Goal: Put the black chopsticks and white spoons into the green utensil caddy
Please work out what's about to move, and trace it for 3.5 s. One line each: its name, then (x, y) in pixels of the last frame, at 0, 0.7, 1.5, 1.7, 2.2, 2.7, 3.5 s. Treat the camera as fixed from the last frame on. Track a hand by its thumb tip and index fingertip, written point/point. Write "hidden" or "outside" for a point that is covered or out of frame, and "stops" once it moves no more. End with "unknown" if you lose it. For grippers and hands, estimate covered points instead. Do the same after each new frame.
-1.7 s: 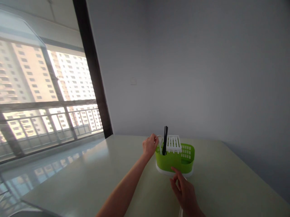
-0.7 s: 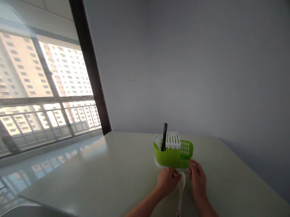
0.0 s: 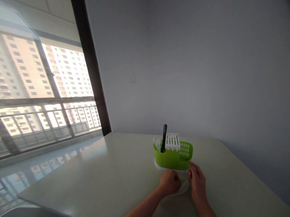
green utensil caddy: (173, 157) (173, 157) (173, 157) (173, 157) (173, 157) (173, 157) (198, 147)
white plastic spoon: (177, 193) (173, 193) (159, 144) (160, 145) hidden hidden hidden
left hand: (176, 180)/(178, 182) (175, 175)/(175, 176) (154, 138)/(153, 139) (155, 141)/(154, 143) (145, 166)/(144, 172) (146, 173)/(145, 181) (146, 173)/(143, 182)
right hand: (191, 166)/(190, 164) (188, 165)/(187, 164) (186, 166)/(185, 166) (186, 167)/(184, 167) (181, 170)/(181, 167) (179, 164)/(182, 160) (209, 152)/(211, 153)

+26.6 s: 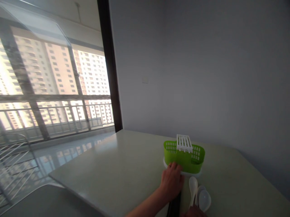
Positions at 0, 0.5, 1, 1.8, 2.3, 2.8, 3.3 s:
pair of black chopsticks: hidden (173, 197) (161, 197) (156, 178) (172, 183) (164, 140) (175, 139)
left hand: (183, 178)/(183, 173) (172, 202)/(168, 197) (162, 195)/(161, 191) (156, 176)/(159, 176) (171, 190)/(174, 188) (165, 143)/(167, 142) (175, 140)/(175, 139)

